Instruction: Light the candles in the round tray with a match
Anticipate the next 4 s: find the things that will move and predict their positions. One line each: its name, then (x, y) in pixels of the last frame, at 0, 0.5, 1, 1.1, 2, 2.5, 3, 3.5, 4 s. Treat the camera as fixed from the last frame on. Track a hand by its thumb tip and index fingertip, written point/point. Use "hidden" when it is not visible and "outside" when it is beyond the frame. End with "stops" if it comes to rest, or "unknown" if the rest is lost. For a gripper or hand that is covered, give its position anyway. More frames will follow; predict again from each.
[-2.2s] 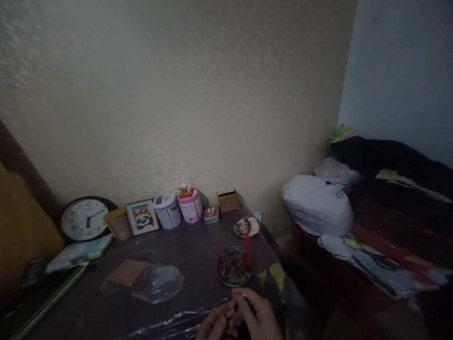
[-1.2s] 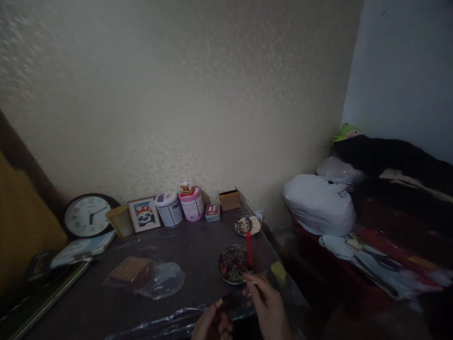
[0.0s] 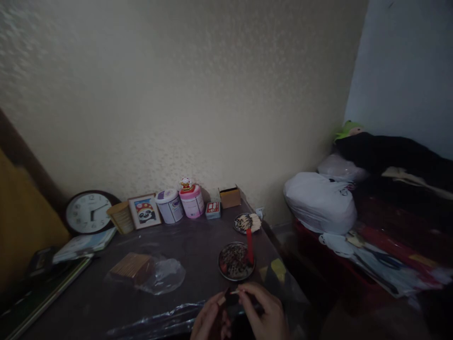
wooden match: (236, 292) (240, 286) (241, 281) (243, 280) (243, 281) (242, 282) (242, 282) (241, 282) (234, 272)
small brown matchbox: (224, 297) (202, 292) (181, 286) (180, 286) (178, 284) stops
right hand: (242, 292)/(236, 293) (244, 289)/(235, 289) (249, 273)/(245, 286) (250, 273)/(247, 285) (247, 276)/(246, 283) (247, 276)/(246, 284) (246, 277)/(245, 285) (244, 276)/(242, 281) (238, 269)/(237, 272)

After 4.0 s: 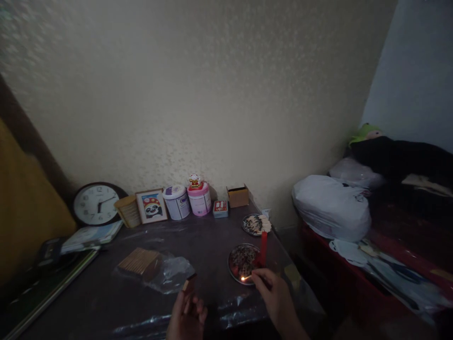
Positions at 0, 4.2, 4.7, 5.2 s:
wooden match: (248, 277) (268, 235) (271, 233) (317, 238)
right hand: (252, 274)/(250, 277) (278, 239)/(274, 242) (281, 239)/(278, 242) (310, 244)/(309, 251)

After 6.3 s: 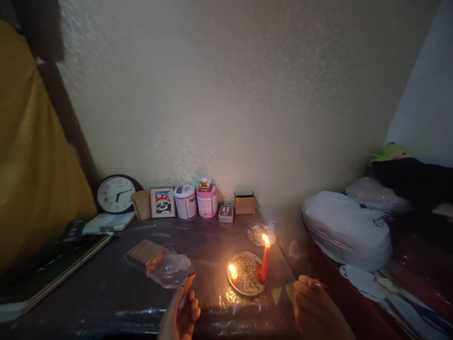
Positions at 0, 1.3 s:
wooden match: (321, 284) (263, 285)
right hand: (280, 288)/(283, 303) (268, 283)/(269, 297)

